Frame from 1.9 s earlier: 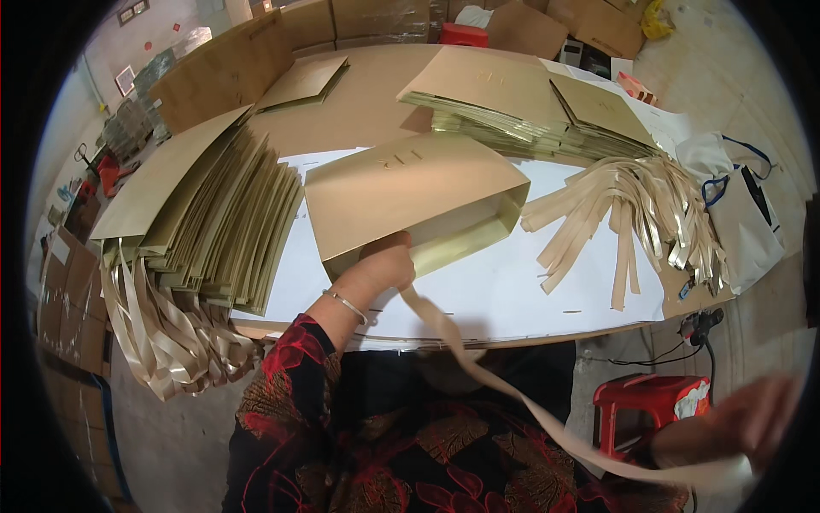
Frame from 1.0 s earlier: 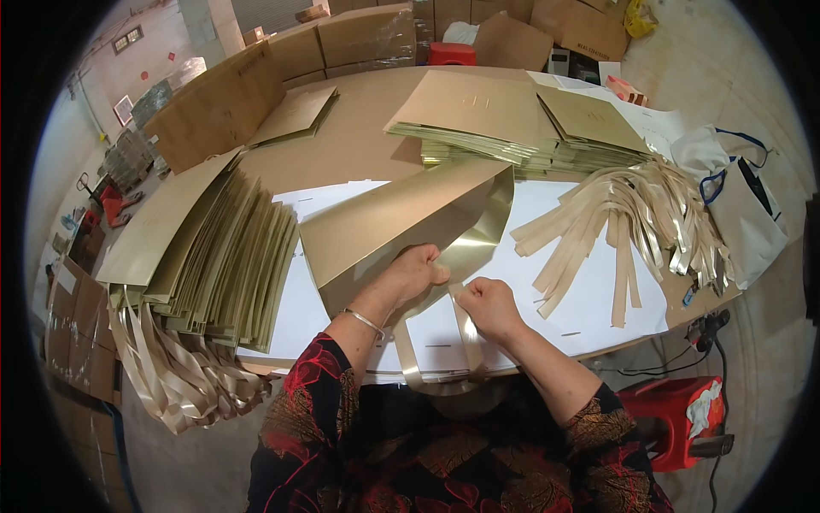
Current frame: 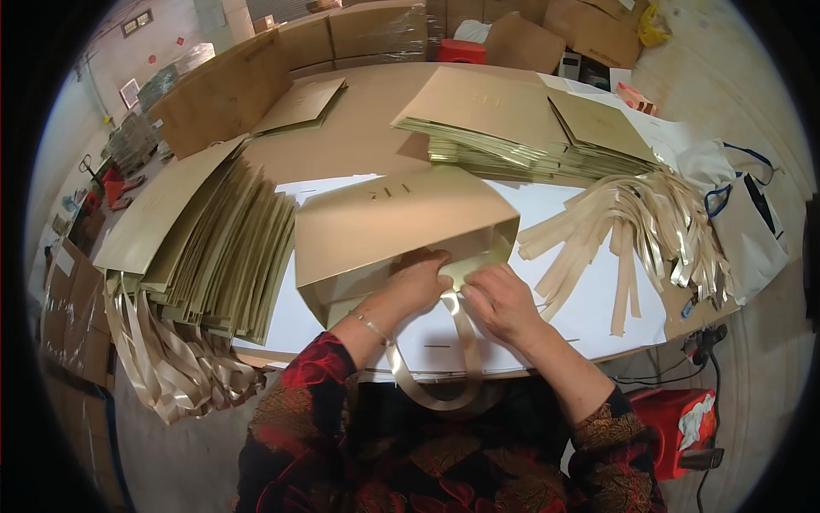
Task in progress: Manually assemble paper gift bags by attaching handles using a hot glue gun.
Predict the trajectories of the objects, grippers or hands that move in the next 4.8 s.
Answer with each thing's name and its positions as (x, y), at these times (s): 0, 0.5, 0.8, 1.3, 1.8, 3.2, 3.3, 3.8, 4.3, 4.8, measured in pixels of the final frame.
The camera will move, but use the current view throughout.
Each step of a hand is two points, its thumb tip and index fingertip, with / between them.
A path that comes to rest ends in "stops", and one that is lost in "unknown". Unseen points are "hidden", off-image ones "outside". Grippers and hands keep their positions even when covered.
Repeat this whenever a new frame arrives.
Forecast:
black and red hot glue gun: (702, 342) (702, 342) (702, 342) (702, 342) (702, 342) (708, 351) (705, 347) (614, 337) (521, 330) (521, 325)
left hand: (449, 283)/(445, 259) (383, 325)/(370, 281) (383, 313)/(368, 272) (371, 352)/(377, 341) (438, 305)/(447, 299) (456, 322)/(455, 298) (453, 321)/(453, 298) (441, 294)/(440, 290) (441, 288)/(442, 293) (408, 327)/(418, 317)
right hand: (466, 292)/(471, 282) (457, 283)/(469, 286) (456, 278)/(470, 281) (481, 310)/(481, 308) (466, 290)/(471, 287) (705, 348)/(700, 351) (708, 343)/(703, 345) (628, 372)/(610, 334) (515, 359)/(516, 334) (523, 360)/(520, 339)

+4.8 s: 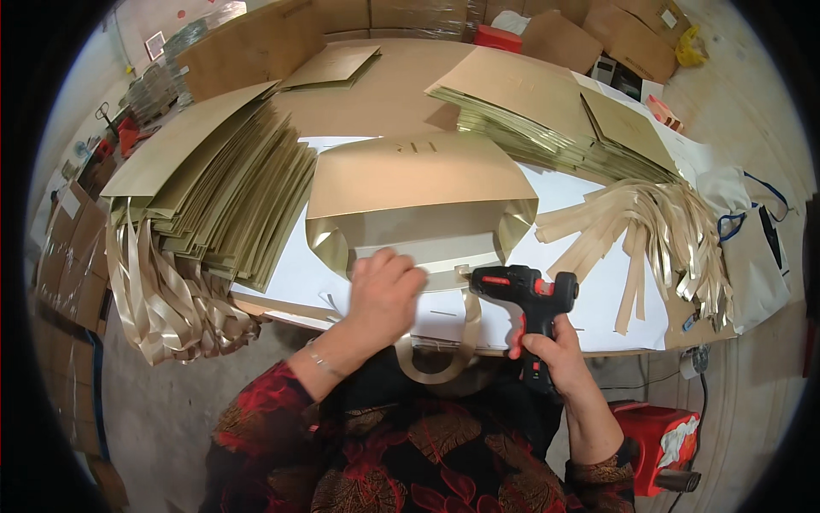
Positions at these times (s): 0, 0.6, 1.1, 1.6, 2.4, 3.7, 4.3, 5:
black and red hot glue gun: (530, 301) (469, 302) (470, 296) (436, 271) (499, 282) (702, 358) stops
left hand: (414, 291)/(425, 282) (384, 326)/(395, 310) (377, 330)/(392, 312) (383, 328)/(393, 317) (382, 326)/(392, 314) (494, 272)/(494, 232) (415, 303)/(411, 263) (415, 302)/(407, 264)
right hand: (527, 339)/(526, 318) (471, 350)/(467, 324) (483, 335)/(473, 316) (444, 320)/(436, 292) (501, 327)/(522, 272) (670, 300)/(677, 292) (515, 243)/(522, 243) (514, 242)/(524, 244)

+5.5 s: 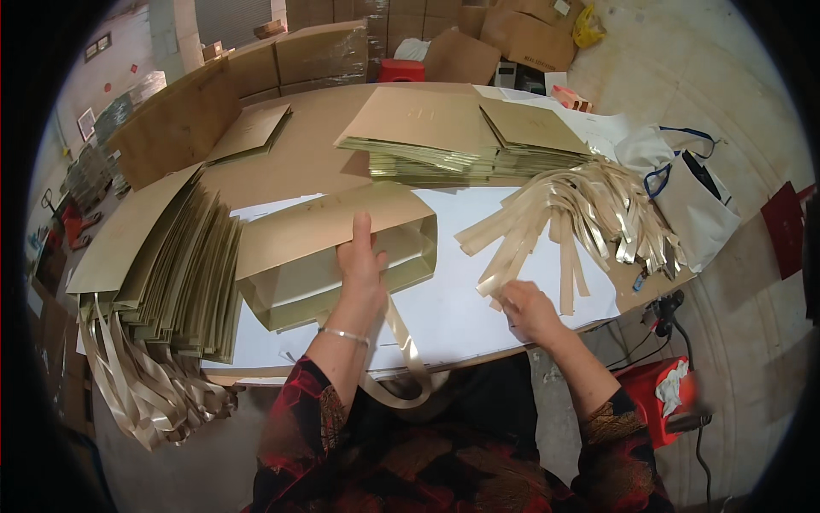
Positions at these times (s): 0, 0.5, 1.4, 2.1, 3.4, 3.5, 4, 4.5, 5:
gold paper gift bag: (338, 251) (286, 247) (370, 254) (375, 262) (342, 253) (350, 250) stops
champagne satin ribbon handle: (402, 400) (305, 401) (361, 192) (362, 192) (322, 197) (332, 193) stops
champagne satin ribbon handle: hidden hidden (502, 349) (478, 356) (436, 380) (442, 377) (428, 371) (426, 372) (438, 399)
left hand: (359, 212)/(364, 219) (302, 286)/(309, 262) (378, 308)/(367, 296) (381, 315)/(376, 309) (371, 297)/(370, 266) (392, 289)/(387, 260) (392, 280)/(389, 274) (397, 279)/(389, 274) (396, 279)/(390, 264)
right hand: (505, 300)/(499, 293) (528, 259)/(527, 252) (390, 334)/(393, 342) (374, 331)/(375, 340) (483, 303)/(478, 294) (439, 304)/(438, 298) (404, 290)/(407, 298) (394, 296)/(401, 301) (415, 349)/(408, 320)

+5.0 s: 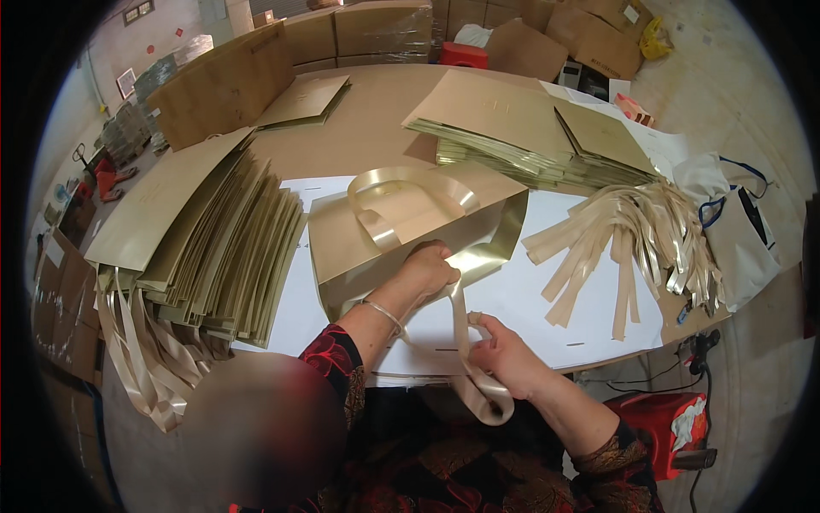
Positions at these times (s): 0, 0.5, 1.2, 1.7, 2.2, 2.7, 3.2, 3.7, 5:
champagne satin ribbon handle: (400, 176) (380, 183) (376, 186) (377, 185) (364, 187) (366, 186) (367, 187) (353, 189) (358, 187)
champagne satin ribbon handle: (480, 408) (446, 412) (442, 408) (441, 406) (436, 398) (432, 406) (458, 398) (454, 401) (444, 404)
left hand: (455, 277)/(450, 260) (412, 281)/(402, 274) (382, 347)/(389, 339) (437, 336)/(442, 321) (452, 300)/(449, 306) (450, 313)/(450, 308) (449, 316)/(449, 314) (440, 322)/(444, 310) (448, 315)/(448, 310)
right hand: (469, 356)/(465, 323) (502, 270)/(511, 276) (508, 266)/(515, 274) (477, 323)/(472, 310) (462, 325)/(468, 300) (720, 326)/(723, 332) (664, 277)/(661, 274) (666, 263)/(667, 263) (749, 301)/(751, 299)

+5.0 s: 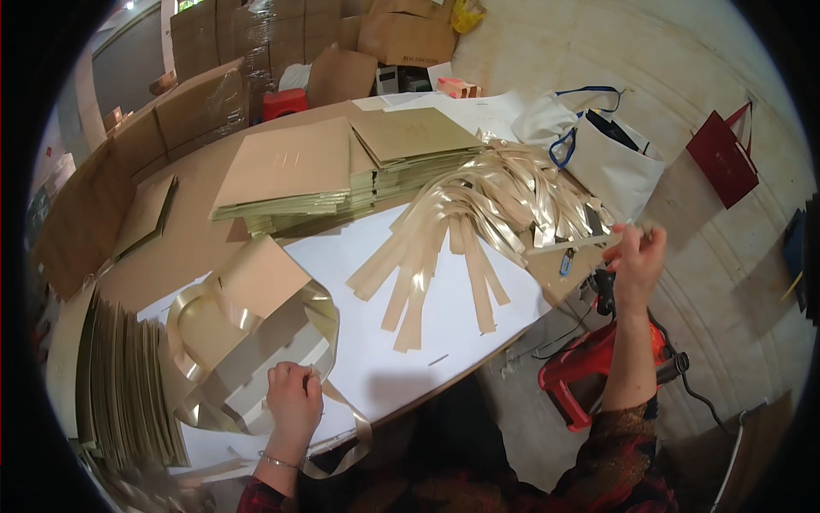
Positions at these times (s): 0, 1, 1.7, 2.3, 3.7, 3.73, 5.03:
champagne satin ribbon handle: (186, 301) (182, 301) (181, 301) (190, 296) (206, 280) (205, 281) (210, 277)
champagne satin ribbon handle: (348, 459) (344, 464) (347, 462) (352, 449) (363, 446) (361, 447) (354, 459)
black and red hot glue gun: (602, 287) (602, 287) (602, 287) (608, 289) (356, 380) (355, 378) (311, 404)
long translucent glue stick: (577, 242) (673, 250) (662, 216) hidden (523, 313) (523, 312) (458, 329)
left hand: (311, 381)/(308, 376) (304, 381)/(303, 375) (303, 381)/(302, 376) (314, 376)/(311, 370) (317, 378)/(321, 377) (316, 381)/(319, 378) (292, 447)/(292, 429)
right hand: (630, 224)/(634, 219) (647, 245)/(645, 250) (637, 234)/(640, 239) (604, 288)/(602, 292) (392, 402)/(387, 378) (389, 402)/(384, 377) (356, 431)/(353, 414)

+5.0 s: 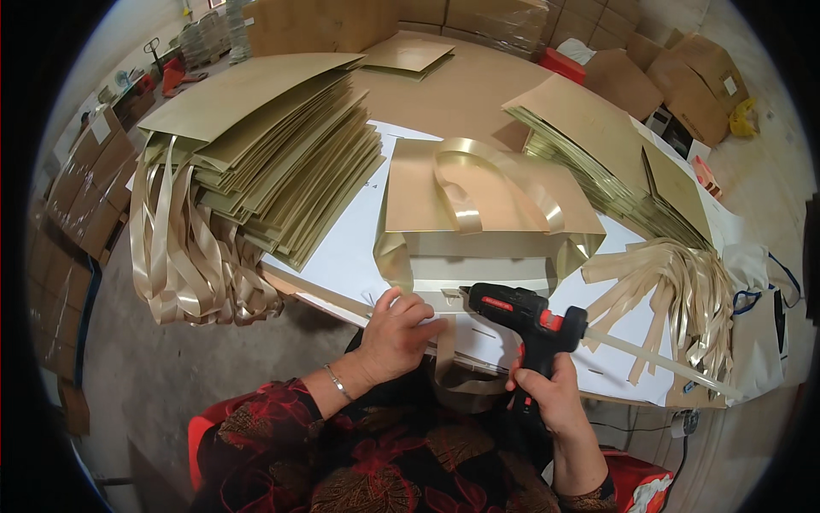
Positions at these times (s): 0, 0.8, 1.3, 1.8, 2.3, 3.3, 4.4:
gold paper gift bag: (484, 224) (489, 226) (466, 215) (466, 215) (487, 225) (487, 228) (482, 211)
champagne satin ribbon handle: (477, 147) (481, 150) (458, 145) (458, 145) (484, 152) (480, 157) (448, 147)
champagne satin ribbon handle: (469, 391) (452, 394) (452, 388) (451, 383) (451, 377) (477, 385) (451, 386)
black and red hot glue gun: (533, 327) (487, 295) (469, 281) (467, 282) (488, 294) (559, 304) (693, 436)
long translucent glue stick: (664, 362) (634, 314) (663, 297) (660, 299) (633, 320) (630, 408) (751, 426)
left hand: (422, 337)/(444, 325) (424, 338)/(440, 328) (574, 307)/(588, 270) (553, 298)/(557, 276) (403, 311)/(410, 305) (400, 309)/(411, 306) (426, 267)/(423, 264)
right hand: (517, 374)/(520, 358) (480, 339)/(485, 317) (480, 334)/(479, 308) (485, 333)/(483, 309) (473, 345)/(479, 310) (550, 348)/(578, 305) (688, 437)/(689, 437)

